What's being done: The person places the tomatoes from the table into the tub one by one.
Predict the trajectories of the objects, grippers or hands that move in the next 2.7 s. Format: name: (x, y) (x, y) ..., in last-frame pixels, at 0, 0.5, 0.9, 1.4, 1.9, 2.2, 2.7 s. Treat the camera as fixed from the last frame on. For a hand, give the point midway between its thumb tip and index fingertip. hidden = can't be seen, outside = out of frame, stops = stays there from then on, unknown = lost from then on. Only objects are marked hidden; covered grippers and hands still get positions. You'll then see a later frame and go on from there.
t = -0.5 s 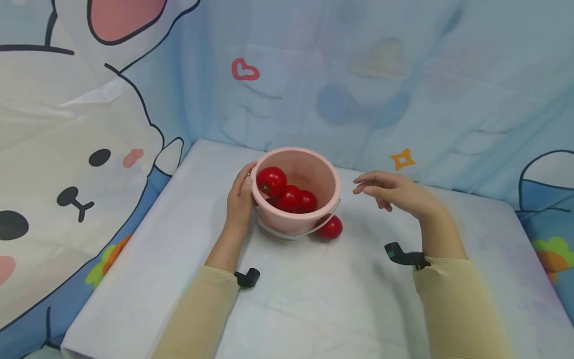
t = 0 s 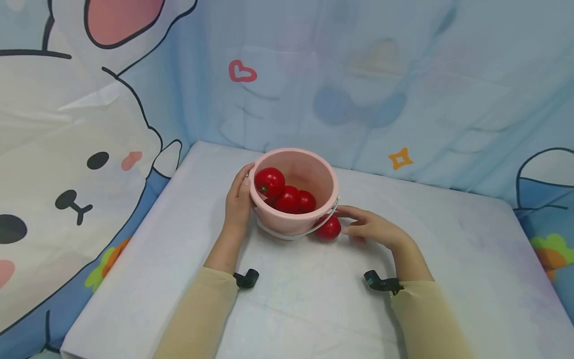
red tomato: (329, 227) (329, 227) (328, 227) (338, 220) (363, 183) (358, 163) (324, 162)
right hand: (351, 218) (345, 221) (345, 222) (354, 215) (378, 178) (375, 159) (342, 156)

